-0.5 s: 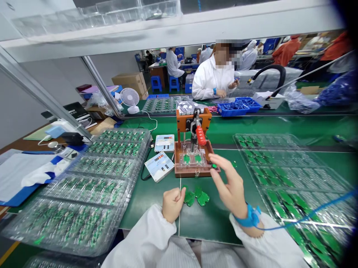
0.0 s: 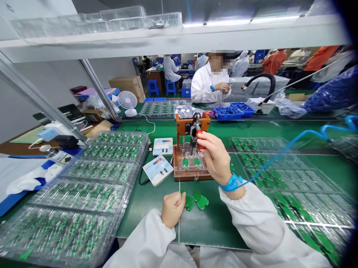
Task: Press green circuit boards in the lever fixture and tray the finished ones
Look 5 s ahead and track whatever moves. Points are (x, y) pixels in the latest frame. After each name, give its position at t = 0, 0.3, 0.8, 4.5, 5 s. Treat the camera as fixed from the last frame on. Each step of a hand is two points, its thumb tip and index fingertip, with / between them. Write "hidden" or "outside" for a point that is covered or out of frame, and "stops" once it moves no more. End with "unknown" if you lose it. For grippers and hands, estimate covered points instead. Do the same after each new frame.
red-handled fixture lever: (200, 136) (208, 119) (193, 100) stops
left hand: (184, 193)/(174, 207) (184, 192)/(174, 206) (183, 191)/(173, 204) (206, 233)/(215, 234) (205, 230)/(212, 233)
right hand: (202, 151)/(196, 141) (212, 120)/(202, 110) (192, 86)/(189, 99) unknown

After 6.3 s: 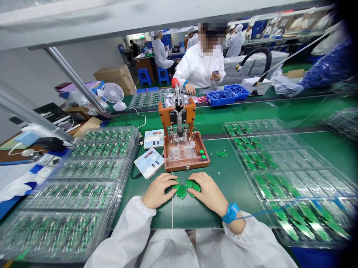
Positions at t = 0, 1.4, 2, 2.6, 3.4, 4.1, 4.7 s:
red-handled fixture lever: (175, 83) (175, 83) (176, 85) (179, 118) (181, 127) stops
small green circuit board: (177, 187) (177, 154) stops
small green circuit board: (190, 184) (188, 154) stops
left hand: (176, 189)/(179, 186) (175, 156)/(177, 154) (189, 182)/(194, 174) (189, 182)/(193, 177) (191, 183)/(195, 179) (156, 164)/(158, 143) (153, 165)/(154, 142)
right hand: (190, 190)/(188, 181) (189, 157)/(187, 151) (172, 69)/(173, 86) (183, 125)/(168, 107) (178, 143)/(177, 131) (181, 144)/(176, 132) (181, 144)/(175, 133)

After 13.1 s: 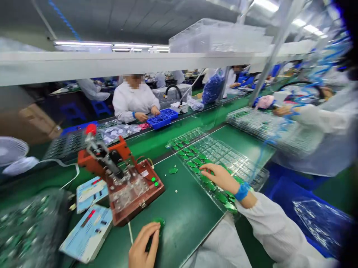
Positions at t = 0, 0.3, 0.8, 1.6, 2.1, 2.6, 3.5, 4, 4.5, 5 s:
red-handled fixture lever: (91, 131) (91, 131) (91, 131) (91, 131) (91, 131) (91, 131) (62, 179) (87, 183) (99, 176) (103, 175)
small green circuit board: hidden (142, 241) (145, 242) (124, 199) (125, 199) (121, 201) stops
small green circuit board: hidden (157, 227) (157, 233) (140, 189) (139, 190) (135, 191) stops
left hand: (158, 233)/(161, 230) (138, 237)/(141, 234) (141, 252)/(150, 240) (128, 201)/(126, 196) (128, 202)/(126, 200) (148, 224)/(148, 210) (148, 226)/(153, 214) (148, 225)/(154, 215) (148, 226)/(154, 215) (151, 226)/(155, 215)
right hand: (203, 172)/(200, 171) (175, 213)/(172, 212) (159, 242)/(151, 234) (139, 193)/(136, 187) (140, 195)/(136, 191) (133, 149)/(130, 142) (84, 172)/(53, 163) (108, 182)/(79, 184) (119, 187)/(95, 190) (116, 192)/(98, 190)

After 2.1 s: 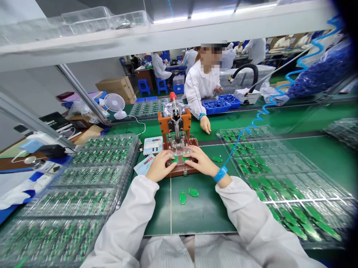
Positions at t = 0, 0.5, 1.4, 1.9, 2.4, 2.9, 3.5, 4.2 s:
red-handled fixture lever: (173, 96) (173, 96) (172, 119) (176, 131) stops
left hand: (175, 163)/(174, 161) (187, 186)/(190, 176) (185, 187)/(191, 182) (185, 187)/(192, 183) (185, 188)/(192, 183) (187, 189)/(192, 184) (157, 168)/(157, 154) (154, 171)/(156, 149)
right hand: (185, 162)/(182, 158) (196, 122)/(194, 115) (177, 121)/(163, 107) (182, 137)/(169, 130) (182, 146)/(172, 139) (178, 149)/(172, 141) stops

